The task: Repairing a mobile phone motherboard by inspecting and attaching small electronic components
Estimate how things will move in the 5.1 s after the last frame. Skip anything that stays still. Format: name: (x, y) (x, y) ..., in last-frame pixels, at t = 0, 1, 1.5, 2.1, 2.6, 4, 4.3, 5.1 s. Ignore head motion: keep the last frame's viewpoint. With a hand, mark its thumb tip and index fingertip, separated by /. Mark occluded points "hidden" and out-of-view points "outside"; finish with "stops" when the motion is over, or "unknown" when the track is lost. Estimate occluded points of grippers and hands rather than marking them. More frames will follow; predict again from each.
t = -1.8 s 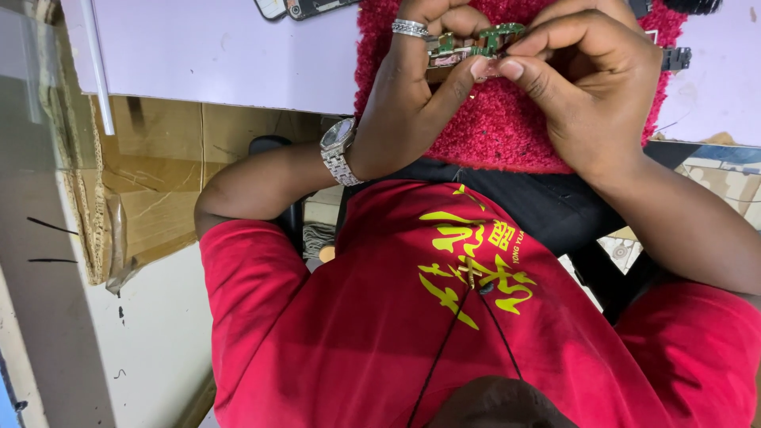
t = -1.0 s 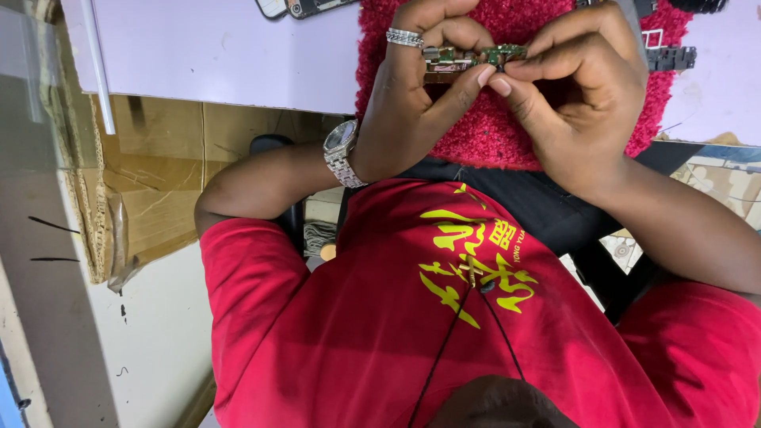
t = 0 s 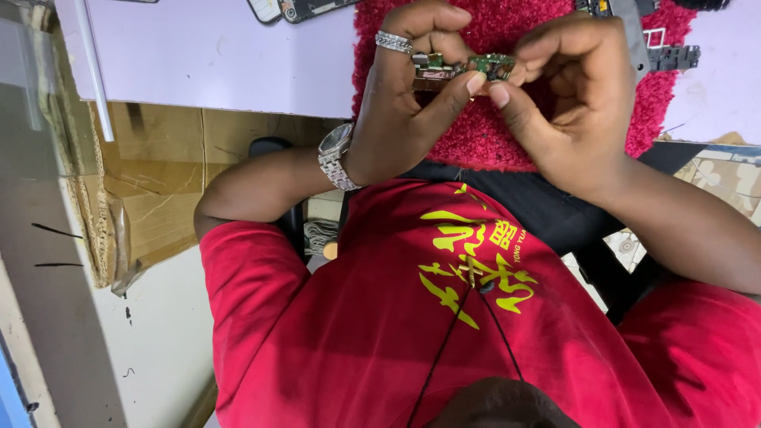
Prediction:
green phone motherboard: (464, 70) (474, 83) (474, 82) (478, 84) (481, 84) (482, 65) (492, 78) (490, 74)
left hand: (479, 78)/(461, 22) (477, 96)/(473, 52) (477, 94)/(468, 49) (478, 101)/(473, 58) (478, 103)/(475, 61) (473, 74)/(475, 16) (480, 96)/(494, 62) (483, 96)/(494, 55)
right hand: (497, 83)/(537, 51) (498, 79)/(521, 68) (498, 79)/(521, 65) (496, 77)/(518, 69) (496, 78)/(521, 74) (531, 47)/(546, 53) stops

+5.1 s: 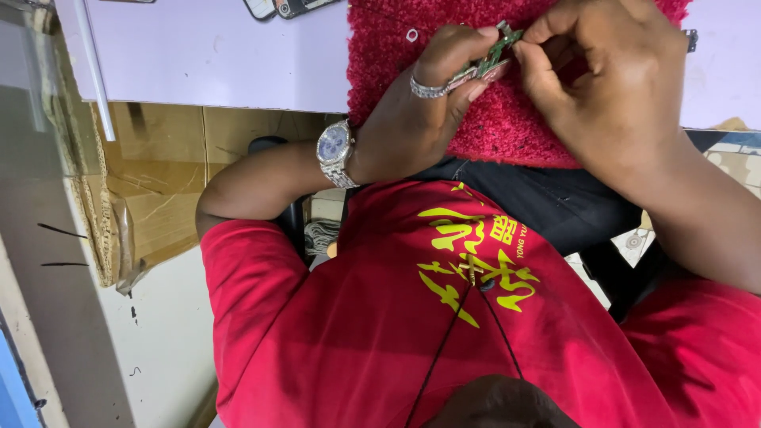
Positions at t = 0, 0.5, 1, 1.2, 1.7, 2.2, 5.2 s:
green phone motherboard: (484, 63) (481, 61) (478, 51) (478, 52) (480, 72) (480, 70) (447, 12)
left hand: (478, 85)/(487, 43) (472, 80)/(483, 22) (476, 59)/(472, 26) (475, 62)/(472, 23) (486, 85)/(502, 29) (484, 81)/(504, 24) (430, 27)/outside
right hand: (525, 38)/(542, 45) (529, 52)/(537, 52) (550, 34)/(553, 23) (548, 22)/(553, 19) (504, 42)/(522, 47) (515, 60)/(521, 62) unknown

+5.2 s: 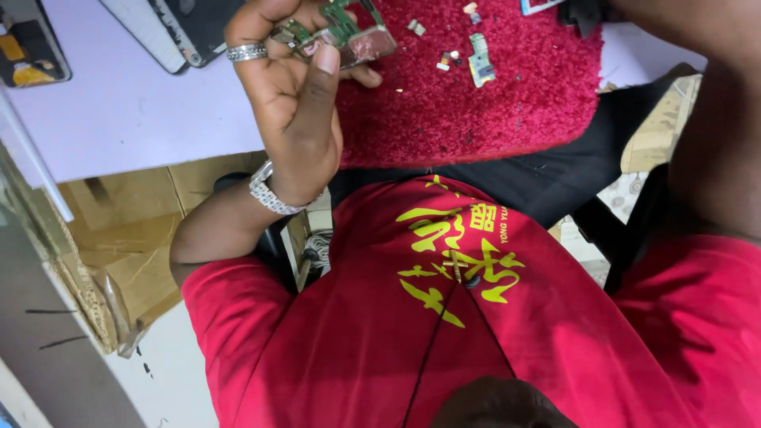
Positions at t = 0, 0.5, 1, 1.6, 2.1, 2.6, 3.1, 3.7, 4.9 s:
green phone motherboard: (339, 33) (330, 25) (360, 26) (357, 26) (348, 18) (357, 21) (363, 25) (360, 24) (368, 44)
small camera module: (416, 26) (416, 26) (416, 26) (413, 41) (409, 55) (396, 61) (394, 67) (393, 63) (395, 42)
left hand: (328, 51)/(287, 7) (323, 45)/outside (342, 50)/outside (345, 53)/(299, 4) (375, 60)/(373, 35) (388, 75)/(384, 60) (383, 72)/(387, 62) (378, 69)/(379, 61) (377, 56)/(344, 24)

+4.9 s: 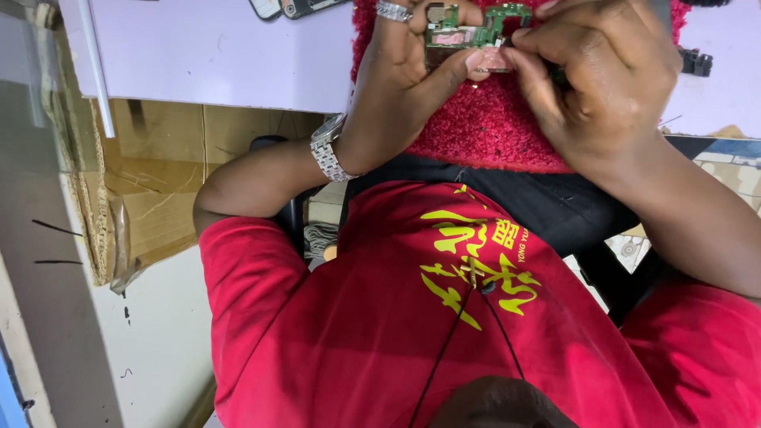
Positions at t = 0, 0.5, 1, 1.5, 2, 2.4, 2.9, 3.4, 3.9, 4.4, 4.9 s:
green phone motherboard: (478, 38) (476, 41) (474, 42) (476, 42) (475, 45) (472, 47) (473, 48) (476, 40) (476, 38) (467, 29) (474, 23)
small camera module: (503, 42) (501, 43) (500, 44) (501, 43) hidden hidden hidden (499, 45) (499, 49) (431, 143) (431, 143)
left hand: (481, 51)/(462, 15) (475, 52)/(454, 18) (467, 50)/(448, 20) (462, 44)/(448, 11) (473, 55)/(450, 25) (474, 56)/(456, 22) (463, 43)/(459, 21) (450, 40)/(453, 12) (440, 49)/(433, 39) (443, 34)/(441, 6) (445, 30)/(438, 2)
right hand: (510, 39)/(526, 44) (510, 39)/(525, 42) (507, 40)/(524, 44) (506, 39)/(526, 45) (508, 41)/(518, 49) (498, 56)/(512, 54) (500, 58)/(514, 60) (510, 44)/(523, 53) (511, 49)/(518, 53) (482, 67)/(499, 52) (455, 125)/(453, 131)

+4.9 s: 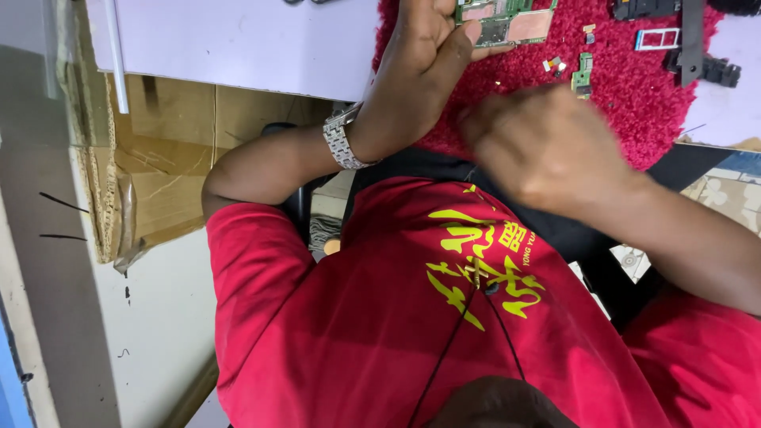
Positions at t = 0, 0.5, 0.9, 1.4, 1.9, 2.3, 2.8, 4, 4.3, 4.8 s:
green phone motherboard: (505, 19) (498, 7) (483, 23) (480, 57) (519, 19) (523, 15) (527, 18) (525, 55) (527, 57) (548, 81)
left hand: (474, 25)/outside (496, 32)/(487, 6) (488, 24)/(480, 8) (484, 31)/outside (483, 25)/(481, 19) (483, 21)/outside (494, 28)/outside (516, 55)/(536, 14) (525, 60)/(535, 47) (537, 96)/(545, 79)
right hand: (476, 122)/(474, 128) (497, 26)/(506, 20) outside/(499, 7) (495, 13)/(492, 9) outside (579, 83)/(571, 61) (596, 78)/(589, 64) unknown

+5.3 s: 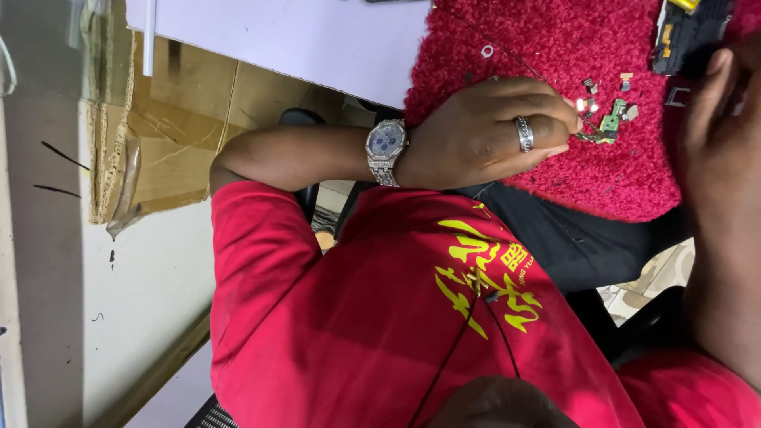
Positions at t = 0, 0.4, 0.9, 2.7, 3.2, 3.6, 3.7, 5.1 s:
green phone motherboard: (583, 134) (581, 124) (564, 124) (565, 123) (562, 124) (560, 124) (558, 124) (565, 125)
black motherboard cover with camera window: (690, 36) (690, 36) (690, 36) (690, 36) (690, 36) (649, 68) (643, 73) (671, 90)
left hand: (563, 147)/(566, 144) (565, 135)/(568, 125) (560, 124)/(574, 75) (549, 124)/(560, 82) (545, 126)/(559, 84) (544, 126)/(558, 84) (541, 126)/(555, 85) (547, 124)/(561, 85)
right hand: (720, 60)/(721, 46) (722, 60)/(721, 58) (597, 119)/(597, 128) unknown

